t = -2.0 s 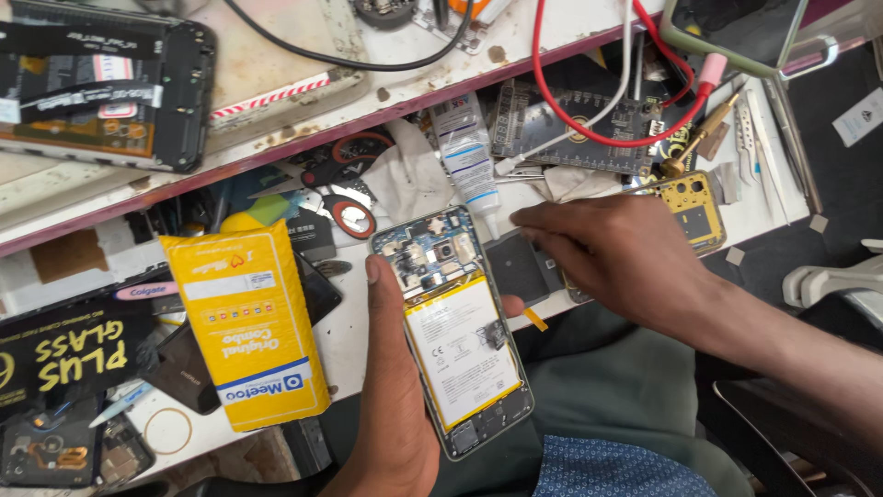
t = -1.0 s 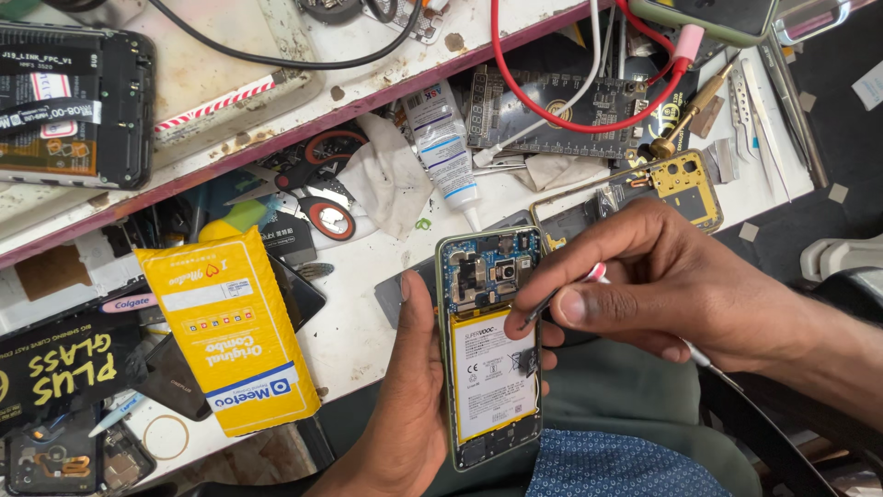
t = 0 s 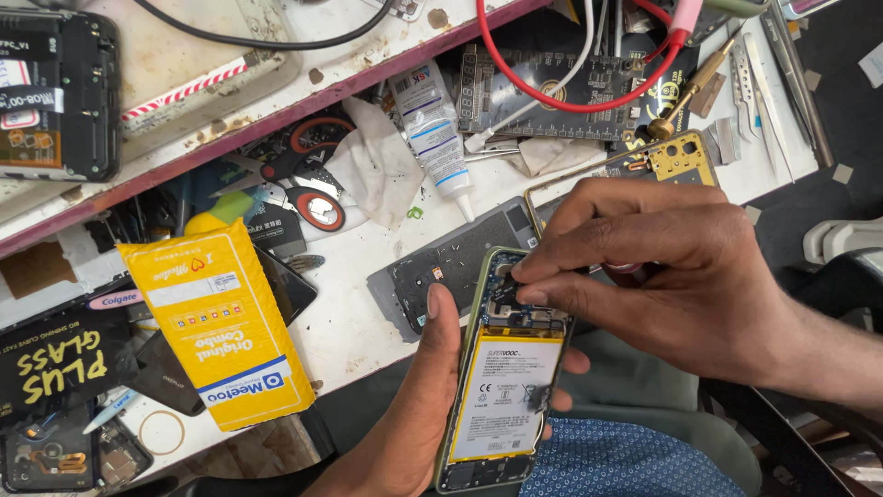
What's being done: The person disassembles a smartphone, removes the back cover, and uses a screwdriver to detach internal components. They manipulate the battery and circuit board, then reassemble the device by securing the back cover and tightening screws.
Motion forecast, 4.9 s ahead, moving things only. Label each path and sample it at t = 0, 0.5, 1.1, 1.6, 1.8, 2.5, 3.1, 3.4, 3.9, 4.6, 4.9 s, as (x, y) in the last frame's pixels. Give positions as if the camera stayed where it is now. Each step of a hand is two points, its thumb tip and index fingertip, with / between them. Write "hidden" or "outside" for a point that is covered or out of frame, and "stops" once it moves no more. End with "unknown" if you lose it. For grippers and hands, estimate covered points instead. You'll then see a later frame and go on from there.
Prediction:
opened green smartphone: (505, 373) (514, 395) (514, 400) (512, 400) (511, 399) (523, 374) (534, 402) (532, 399) (535, 406) (532, 402) (526, 408)
screwdriver with red cap: (635, 276) (629, 264) (623, 261) (615, 298) (612, 301) (618, 285) (622, 273) (617, 275) (615, 280) (616, 276) (608, 278)
small black phone component: (508, 287) (506, 297) (506, 301) (509, 302) (508, 305) hidden hidden hidden hidden hidden hidden
left hand: (426, 292)/(553, 317) (427, 297)/(562, 343) (426, 296)/(562, 349) (442, 311)/(547, 344) (451, 315)/(540, 334) (509, 348)/(538, 294) (512, 364)/(554, 333) (502, 331)/(546, 328) (512, 338)/(562, 357) (496, 347)/(515, 335) (499, 346)/(524, 325)
right hand: (548, 304)/(529, 271) (544, 304)/(521, 274) (538, 304)/(517, 281) (542, 316)/(522, 279) (545, 316)/(525, 279) (533, 332)/(512, 266) (539, 326)/(518, 294) (533, 329)/(510, 285) (528, 326)/(514, 305) (535, 323)/(524, 304) (542, 334)/(517, 302)

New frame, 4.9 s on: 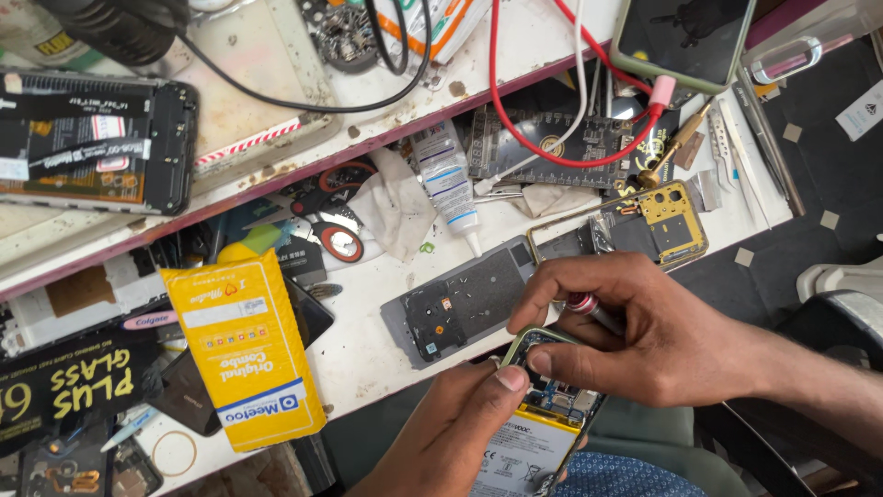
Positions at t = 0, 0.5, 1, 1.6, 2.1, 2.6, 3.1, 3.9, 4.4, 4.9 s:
opened green smartphone: (528, 436) (542, 438) (368, 366) (349, 324) (362, 327) (369, 332) (378, 358) (391, 355) (398, 364) (378, 351)
screwdriver with red cap: (602, 316) (598, 316) (576, 269) hidden hidden hidden hidden (516, 304) (527, 304) hidden
left hand: (504, 377)/(526, 359) (513, 364)/(569, 387) (303, 277)/(400, 287) (291, 252)/(367, 256) (326, 256)/(383, 274) (341, 263)/(376, 298) (359, 278)/(392, 293) (352, 280)/(380, 280) (361, 296)/(376, 308) (346, 286)/(369, 307)
right hand: (543, 366)/(521, 336) (534, 362)/(530, 348) (524, 287)/(518, 274) (460, 354)/(430, 265) (457, 354)/(436, 277) (460, 350)/(451, 281) (461, 352)/(458, 275) (460, 334)/(488, 328) (467, 321)/(486, 329) (493, 302)/(492, 288)

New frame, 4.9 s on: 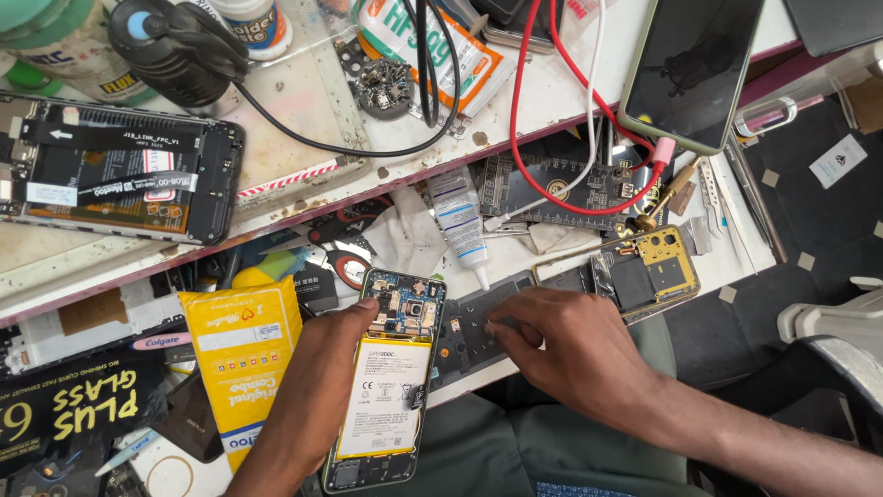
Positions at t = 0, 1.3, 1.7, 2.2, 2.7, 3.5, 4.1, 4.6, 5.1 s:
opened green smartphone: (385, 382) (375, 396) (434, 388) (467, 379) (474, 377) (496, 383) (506, 399) (509, 402) (493, 389)
screwdriver with red cap: hidden (723, 451) (685, 432) (653, 415) (634, 343) (632, 346) (637, 348) (640, 350) (654, 367)
black motherboard cover plate: (454, 341) (531, 380) (564, 330) (526, 307) (509, 317) (499, 333) (501, 335) (503, 337) (510, 345)
left hand: (357, 317)/(377, 338) (312, 314)/(358, 318) (355, 333)/(396, 324) (410, 337)/(453, 327) (426, 354)/(465, 358) (438, 363)/(479, 362) (442, 365)/(476, 356) (438, 367)/(470, 359) (447, 370)/(488, 374)
right hand: (500, 335)/(498, 321) (602, 398)/(605, 400) (615, 324)/(627, 319) (581, 307)/(565, 351) (564, 322)/(545, 289) (546, 344)/(545, 274) (548, 357)/(543, 271) (550, 365)/(550, 279) (563, 382)/(563, 293)

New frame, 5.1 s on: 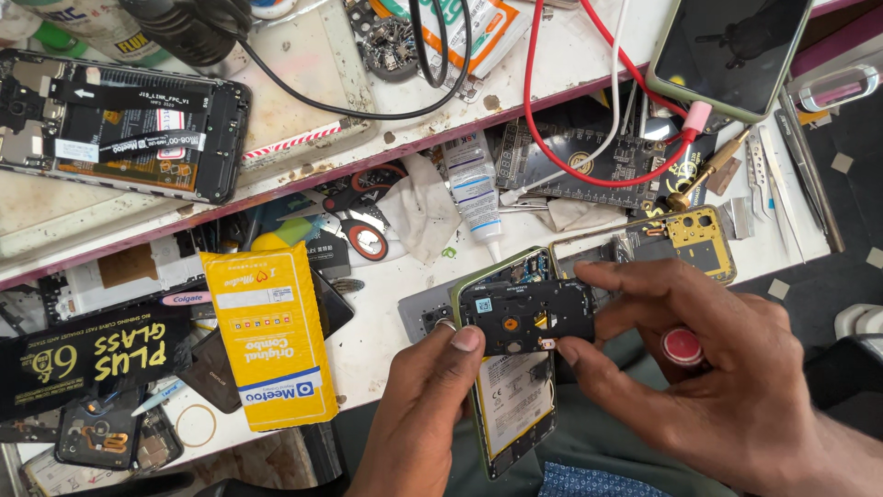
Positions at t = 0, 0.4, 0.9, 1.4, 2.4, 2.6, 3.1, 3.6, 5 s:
opened green smartphone: (508, 362) (516, 369) (526, 390) (515, 403) (557, 460) (559, 464) (558, 460) (556, 466) (570, 460)
screwdriver with red cap: (683, 351) (678, 354) (664, 347) (655, 375) (661, 349) (657, 348) (653, 347) hidden (655, 362)
black motherboard cover plate: (527, 316) (523, 322) (524, 323) (513, 340) (567, 429) (570, 434) (571, 420) (569, 419) (579, 426)
left hand: (462, 338)/(505, 346) (464, 345)/(507, 344) (473, 352)/(502, 371) (479, 376)/(487, 397) (526, 446)/(535, 401) (529, 447)/(527, 401) (546, 432)/(560, 412) (541, 435)/(541, 434) (540, 432)/(552, 408)
right hand: (582, 359)/(589, 266) (579, 361)/(580, 266) (574, 362)/(570, 265) (562, 376)/(571, 296) (589, 419)/(568, 403) (594, 423)/(582, 402) (579, 402)/(564, 383) (571, 397)/(546, 390) (618, 485)/(553, 397)

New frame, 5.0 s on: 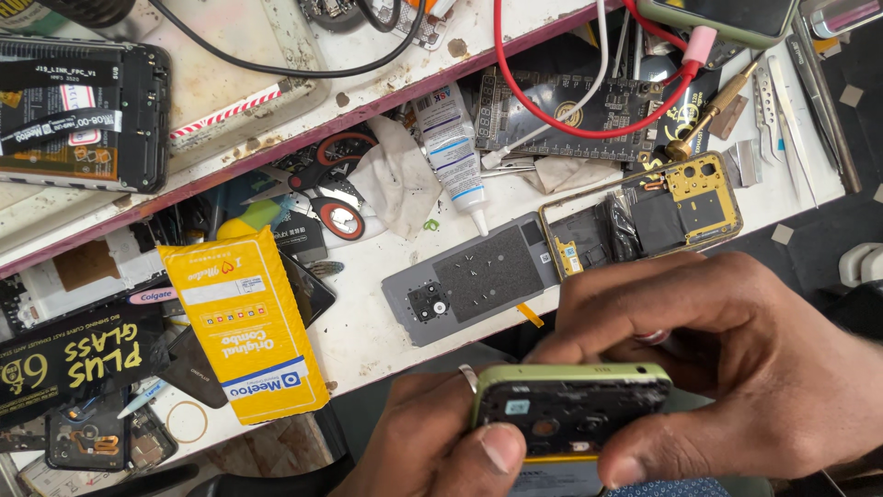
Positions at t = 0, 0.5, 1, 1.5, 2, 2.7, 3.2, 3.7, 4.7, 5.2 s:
opened green smartphone: (559, 453) (529, 459) (527, 427) (527, 394) (534, 397) (519, 383) (523, 386) (549, 418) (538, 423) (527, 416)
screwdriver with red cap: (655, 338) (644, 308) (665, 288) (669, 278) (673, 270) (679, 269) (683, 268) (674, 284) (701, 268) (713, 260)
black motherboard cover plate: (568, 414) (533, 380) (514, 358) (513, 329) (528, 335) (651, 300) (633, 362) (593, 353) (639, 426) (574, 359)
left hand: (521, 428)/(541, 391) (471, 398)/(494, 356) (471, 392)/(516, 365) (477, 375)/(506, 365) (486, 377)/(517, 380) (451, 353)/(492, 371) (465, 358)/(492, 376) (522, 378)/(513, 416) (487, 373)/(492, 371) (479, 364)/(495, 398)
right hand: (613, 480)/(540, 381) (605, 413)/(544, 316) (590, 369)/(551, 287) (578, 338)/(567, 274) (597, 296)/(589, 277) (720, 213)/(680, 209) (612, 304)/(585, 286) (582, 334)/(575, 316) (640, 357)/(600, 352) (637, 319)/(618, 295)

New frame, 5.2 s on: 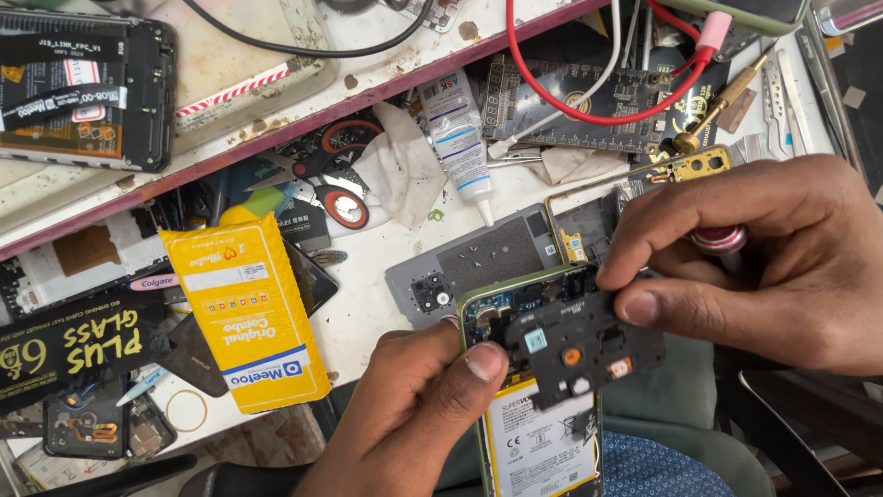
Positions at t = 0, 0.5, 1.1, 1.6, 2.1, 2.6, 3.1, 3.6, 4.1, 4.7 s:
opened green smartphone: (535, 403) (545, 395) (542, 395) (542, 397) (547, 400) (549, 400) (545, 397) (542, 407) (510, 403) (524, 411)
screwdriver with red cap: (724, 248) (718, 250) (710, 272) (703, 276) (700, 271) (708, 292) (716, 315) (725, 338) (672, 286) (689, 288)
black motherboard cover plate: (582, 348) (564, 326) (557, 334) (559, 342) (563, 346) (562, 339) (553, 339) (551, 345) (504, 315) (519, 331)
left hand: (488, 349)/(502, 386) (496, 363)/(501, 364) (515, 362)/(538, 372) (521, 359)/(542, 342) (524, 372)/(548, 372) (523, 370)/(539, 381) (521, 372)/(537, 356) (512, 381)/(507, 382) (454, 327)/(488, 350) (468, 390)/(474, 329)
right hand: (646, 308)/(627, 283) (621, 297)/(605, 280) (609, 316)/(597, 297) (609, 314)/(590, 303) (614, 306)/(595, 302) (610, 304)/(589, 296) (606, 307)/(587, 295) (618, 357)/(579, 298) (595, 324)/(545, 267) (611, 327)/(582, 298)

